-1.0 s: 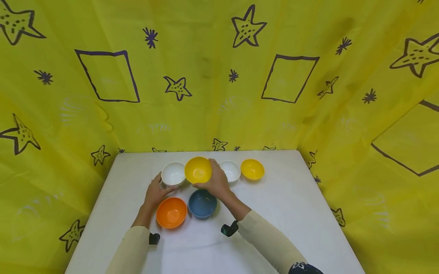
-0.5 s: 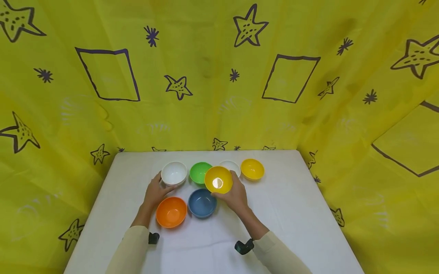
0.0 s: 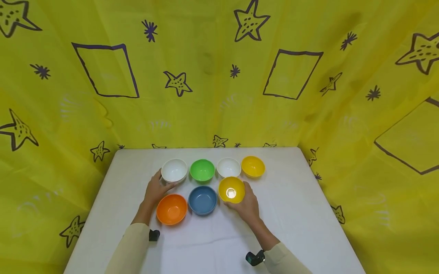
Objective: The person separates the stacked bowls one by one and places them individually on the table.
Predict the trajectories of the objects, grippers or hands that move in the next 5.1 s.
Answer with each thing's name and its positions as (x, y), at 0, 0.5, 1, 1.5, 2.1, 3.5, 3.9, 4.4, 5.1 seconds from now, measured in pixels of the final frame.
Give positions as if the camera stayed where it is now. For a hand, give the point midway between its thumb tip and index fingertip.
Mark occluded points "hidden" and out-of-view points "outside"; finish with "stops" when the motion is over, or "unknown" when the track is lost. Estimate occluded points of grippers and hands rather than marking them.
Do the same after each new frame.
white bowl: (174, 170) (174, 170) (174, 170) (174, 170) (174, 170) (173, 171) (173, 170) (175, 164) (193, 160)
right hand: (237, 192) (240, 196) (239, 190) (220, 169) (190, 160) (179, 173) (179, 170) (180, 165) (197, 162)

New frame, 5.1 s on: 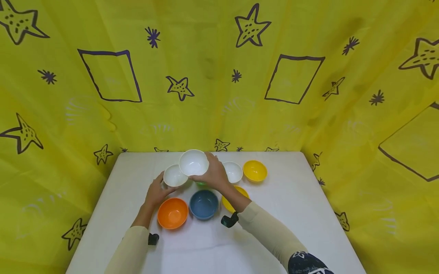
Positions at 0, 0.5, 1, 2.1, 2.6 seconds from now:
white bowl: (194, 164) (225, 169) (259, 179) (264, 198) hidden
right hand: (198, 165) (229, 170) (263, 182) (271, 201) unknown

